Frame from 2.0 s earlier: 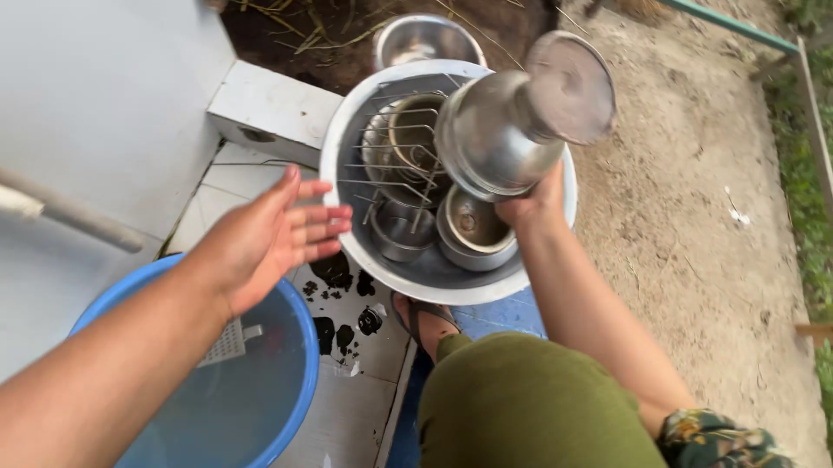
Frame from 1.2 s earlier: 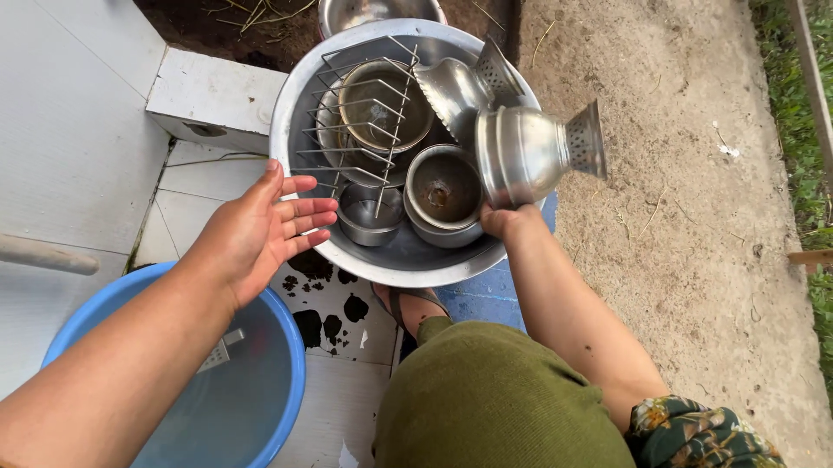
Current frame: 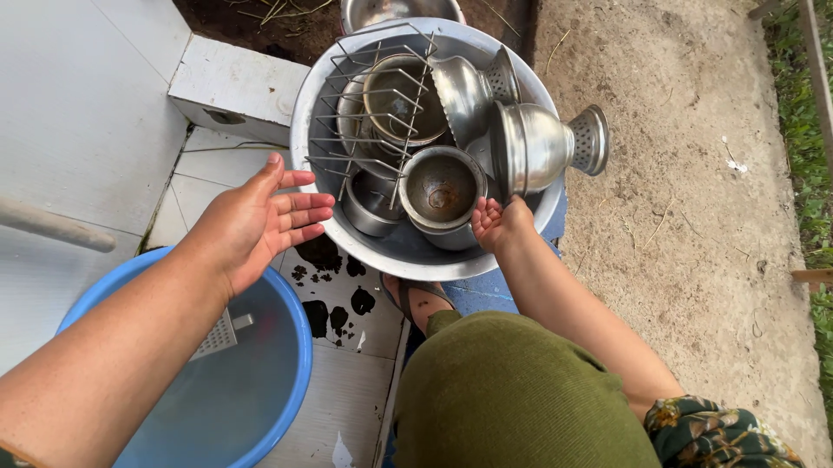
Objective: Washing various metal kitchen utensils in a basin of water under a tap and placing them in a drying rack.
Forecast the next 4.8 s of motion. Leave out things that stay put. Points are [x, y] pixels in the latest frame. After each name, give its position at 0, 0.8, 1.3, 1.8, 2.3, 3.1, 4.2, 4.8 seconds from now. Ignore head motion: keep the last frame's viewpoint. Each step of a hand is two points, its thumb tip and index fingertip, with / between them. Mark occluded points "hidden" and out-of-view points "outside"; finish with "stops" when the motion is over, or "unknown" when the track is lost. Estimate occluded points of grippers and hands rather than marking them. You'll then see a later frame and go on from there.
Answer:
metal box grater: [215, 337] [215, 337] [215, 337] [215, 337] [166, 363] [90, 425] [76, 422] [103, 390]
left hand: [273, 156]/[313, 182] [242, 165]/[285, 186] [164, 239]/[144, 211] [77, 360]/[60, 321] outside outside [86, 423]/[63, 405] [86, 375]/[109, 369]
right hand: [519, 199]/[494, 202] [328, 128]/[338, 143] [230, 295]/[228, 264] [285, 331]/[271, 323] [180, 352]/[165, 337] [54, 389]/[44, 397] [26, 362]/[5, 355] [38, 394]/[55, 374]

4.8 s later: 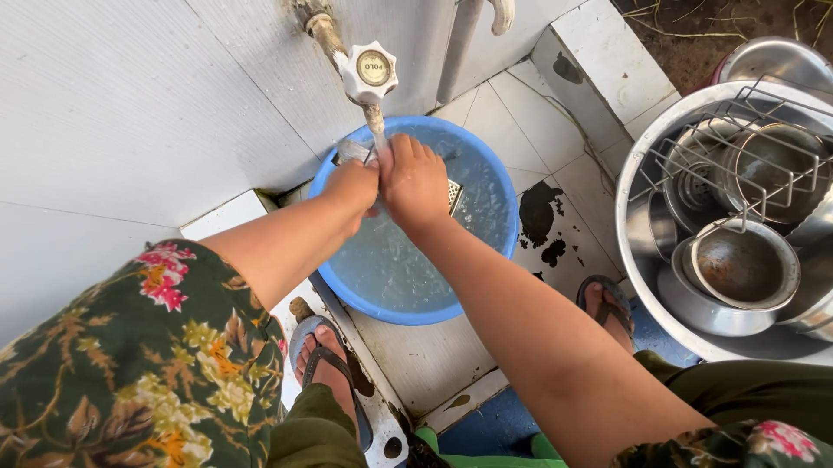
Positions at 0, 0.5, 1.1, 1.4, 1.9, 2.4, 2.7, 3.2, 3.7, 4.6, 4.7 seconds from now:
metal box grater: [401, 182] [384, 195] [372, 211] [381, 196] [375, 195] [373, 185] [370, 185] [378, 187] [385, 203] [369, 167] [382, 172]
left hand: [377, 163]/[382, 171] [368, 149]/[361, 162] [376, 134]/[341, 145] [358, 132]/[348, 146] [385, 133]/[317, 157] [349, 131]/[363, 157] [351, 131]/[342, 160] [382, 141]/[340, 143] [370, 122]/[374, 116] [422, 57]/[379, 21] [418, 85]/[383, 25]
right hand: [383, 151]/[392, 147] [396, 139]/[390, 167] [390, 134]/[394, 154] [399, 130]/[369, 154] [393, 128]/[403, 149] [399, 140]/[369, 162] [401, 134]/[396, 167] [401, 132]/[395, 149] [362, 189]/[394, 152] [378, 200]/[396, 139] [388, 203]/[402, 143]

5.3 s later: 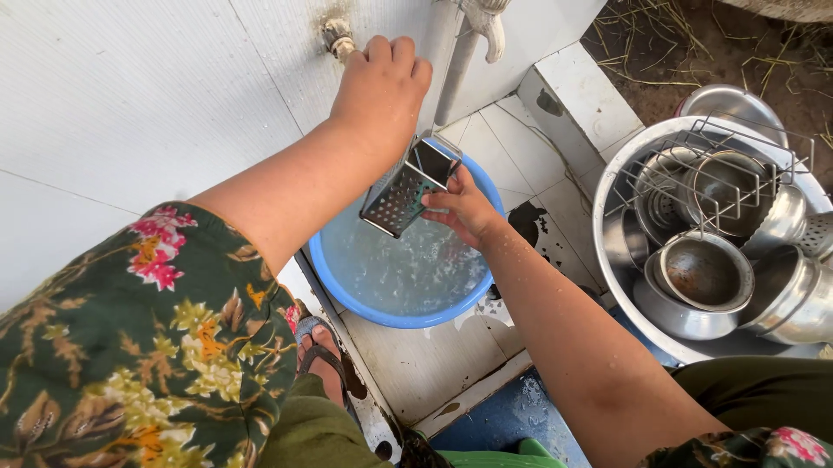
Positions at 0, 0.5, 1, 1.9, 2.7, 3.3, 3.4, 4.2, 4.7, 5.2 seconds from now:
metal box grater: [407, 190] [458, 108] [613, 146] [647, 230] [653, 219] stops
white star-shaped tap knob: [398, 81] [377, 76] [356, 72] [356, 72] [356, 72] [372, 75] [375, 76] [399, 82] stops
round steel footed bowl with flared rim: hidden hidden hidden hidden [385, 247] [385, 247] [385, 247] [388, 216] [395, 211] [378, 214]
left hand: [395, 107]/[406, 68] [394, 92]/[388, 59] [537, 112]/[518, 81] [543, 208]/[529, 180] [506, 215]/[502, 196] [405, 115]/[414, 79] [396, 113]/[418, 72] [421, 95]/[411, 64] [397, 106]/[422, 64] [407, 118]/[422, 82]
right hand: [426, 201]/[435, 161] [439, 140]/[485, 116] [587, 167]/[608, 108] [612, 236]/[627, 173] [512, 197]/[511, 186] [402, 249]/[376, 229] [407, 255]/[385, 236] [417, 267]/[402, 255] [402, 231]/[400, 232] [386, 163]/[390, 169]

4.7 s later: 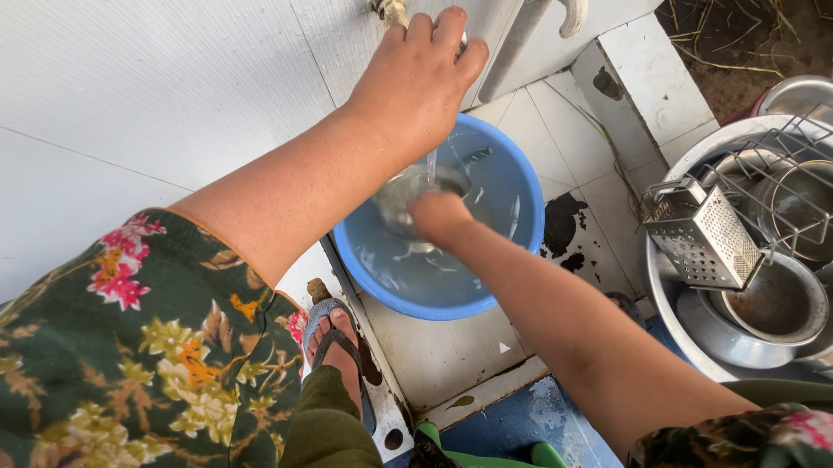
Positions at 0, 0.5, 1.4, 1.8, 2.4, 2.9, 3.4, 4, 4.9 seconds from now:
round steel footed bowl with flared rim: [419, 202] [403, 208] [431, 196] [429, 173] [454, 150] [485, 156] [536, 153] outside outside
left hand: [433, 84]/[466, 37] [442, 99]/[464, 58] [480, 129]/[501, 88] [447, 206]/[457, 168] [458, 171]/[466, 137] [428, 125]/[417, 126] [472, 147]/[458, 153] [607, 65]/[564, 16] [696, 40]/outside
right hand: [422, 218]/[420, 218] [412, 145]/[416, 152] [465, 134]/[456, 149] [472, 139]/[452, 150] [495, 139]/[464, 134] [456, 135]/[448, 133] [471, 129]/[464, 143] [771, 14]/[681, 50] outside/[807, 43]

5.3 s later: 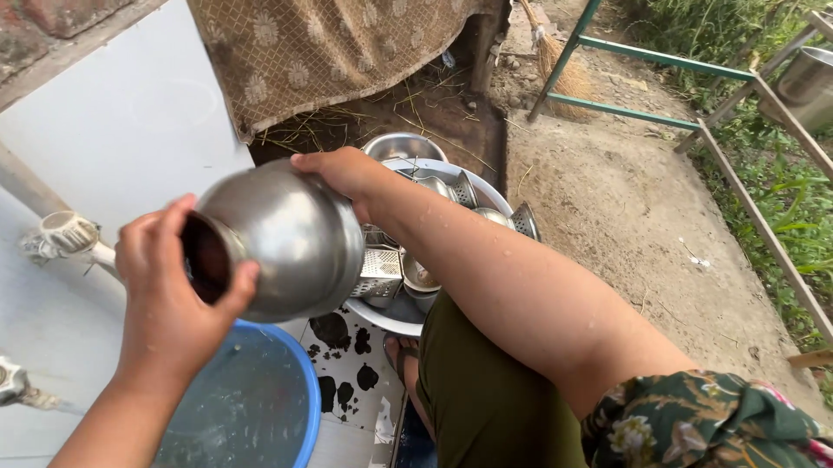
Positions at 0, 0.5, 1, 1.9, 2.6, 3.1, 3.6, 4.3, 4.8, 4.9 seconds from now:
round steel footed bowl with flared rim: [277, 243] [233, 238] [220, 256] [229, 258] [230, 262] [236, 337] [158, 412] [183, 392] [218, 373] [218, 372]
left hand: [245, 262]/[178, 197] [198, 246]/[110, 217] [176, 245]/[104, 242] [178, 250]/[116, 251] [176, 258]/[125, 261] [169, 361]/[211, 371] [161, 439]/[190, 424] [163, 435]/[143, 436] [197, 425]/[169, 412] [192, 427]/[166, 411]
right hand: [294, 157]/[287, 175] [280, 160]/[263, 179] [265, 178]/[250, 196] [263, 180]/[251, 205] [247, 187]/[245, 209] [233, 382]/[222, 357] outside/[165, 464] [222, 444]/[218, 440] [227, 408]/[219, 403] [229, 382]/[217, 362]

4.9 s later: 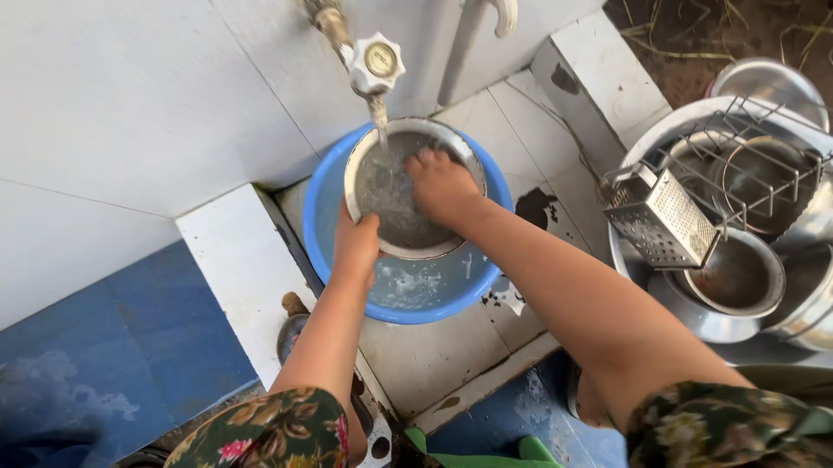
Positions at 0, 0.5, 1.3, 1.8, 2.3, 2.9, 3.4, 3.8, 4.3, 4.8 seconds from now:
round steel footed bowl with flared rim: [414, 187] [422, 189] [396, 186] [389, 170] [383, 159] [399, 153] [397, 163] [369, 155] [420, 192] [439, 178]
left hand: [374, 218]/[359, 183] [377, 213]/[359, 172] [366, 196]/[347, 163] [345, 176]/[340, 163] [409, 162]/[417, 148] [352, 161]/[382, 159] [348, 167]/[380, 167] [304, 169]/[339, 159] [388, 143]/[393, 134] [427, 169]/[417, 144]
right hand: [412, 202]/[413, 175] [399, 215]/[397, 193] [426, 245]/[411, 233] [411, 225]/[404, 217] [421, 155]/[400, 155] [396, 207]/[401, 202] [400, 174]/[397, 182] [385, 178]/[385, 170] [471, 175]/[442, 182] [486, 152]/[470, 164]

